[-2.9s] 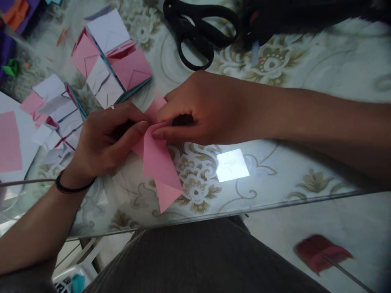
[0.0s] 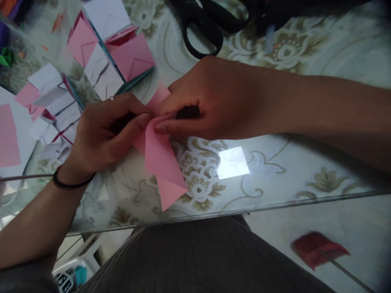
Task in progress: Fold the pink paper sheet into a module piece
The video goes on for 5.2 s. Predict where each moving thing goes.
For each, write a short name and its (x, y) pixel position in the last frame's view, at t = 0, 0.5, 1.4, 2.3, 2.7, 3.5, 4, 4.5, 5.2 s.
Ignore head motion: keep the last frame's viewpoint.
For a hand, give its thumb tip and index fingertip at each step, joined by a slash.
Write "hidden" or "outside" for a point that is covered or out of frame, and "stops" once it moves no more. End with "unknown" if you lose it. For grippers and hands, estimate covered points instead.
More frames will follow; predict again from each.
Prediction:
right hand: (153, 129)/(177, 131) (158, 127)/(190, 130) (156, 126)/(187, 130) (152, 128)/(178, 132) (150, 129)/(174, 135) (147, 132)/(177, 133) stops

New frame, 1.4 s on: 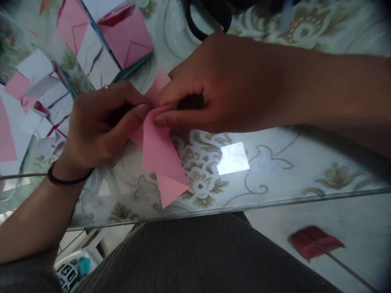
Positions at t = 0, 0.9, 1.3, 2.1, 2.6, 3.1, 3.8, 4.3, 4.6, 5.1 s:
left hand: (148, 109)/(150, 119) (145, 111)/(149, 119) stops
right hand: (155, 118)/(188, 122) (150, 120)/(179, 125) (148, 121)/(174, 128) (145, 125)/(178, 126) (145, 124)/(178, 127) (144, 124)/(181, 126) (145, 123)/(179, 127) (144, 124)/(178, 127) (146, 123)/(177, 126) (145, 122)/(172, 128)

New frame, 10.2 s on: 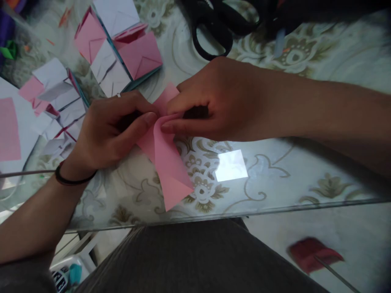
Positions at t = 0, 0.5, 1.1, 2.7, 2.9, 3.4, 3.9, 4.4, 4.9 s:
right hand: (160, 128)/(180, 132) (158, 126)/(181, 131) (161, 126)/(182, 132) (161, 127)/(192, 132) (163, 127)/(197, 130) (161, 128)/(179, 124) (164, 127)/(184, 129) (158, 127)/(184, 122) (158, 127)/(184, 131)

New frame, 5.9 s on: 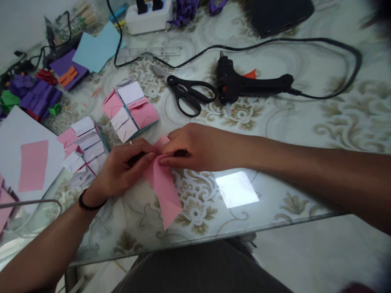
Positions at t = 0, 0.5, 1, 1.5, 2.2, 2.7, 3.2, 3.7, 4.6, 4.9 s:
right hand: (158, 164)/(178, 166) (158, 163)/(178, 166) (158, 164)/(178, 166) (156, 164)/(175, 166) (156, 165)/(175, 166) (155, 165)/(175, 166) (156, 165)/(175, 166) (155, 165)/(175, 167) (153, 164)/(174, 166) (149, 162)/(157, 158)

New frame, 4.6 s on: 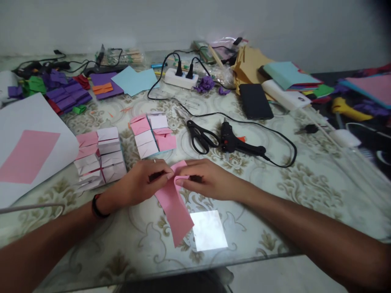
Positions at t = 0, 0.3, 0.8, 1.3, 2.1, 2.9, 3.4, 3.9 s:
pink paper sheet: (174, 204) (175, 203) (167, 203) (166, 200) (181, 195) (177, 166) stops
left hand: (171, 175)/(172, 182) (169, 172)/(172, 175) (167, 169)/(170, 148) (167, 166)/(174, 160) (169, 168)/(171, 158) (161, 159)/(161, 158) (162, 159)/(164, 158) (160, 157)/(162, 157)
right hand: (175, 183)/(188, 189) (175, 180)/(175, 178) (178, 186)/(176, 184) (176, 183)/(172, 181) (182, 159)/(173, 167) (181, 161)/(183, 166) (185, 162)/(175, 155) (183, 156)/(174, 154)

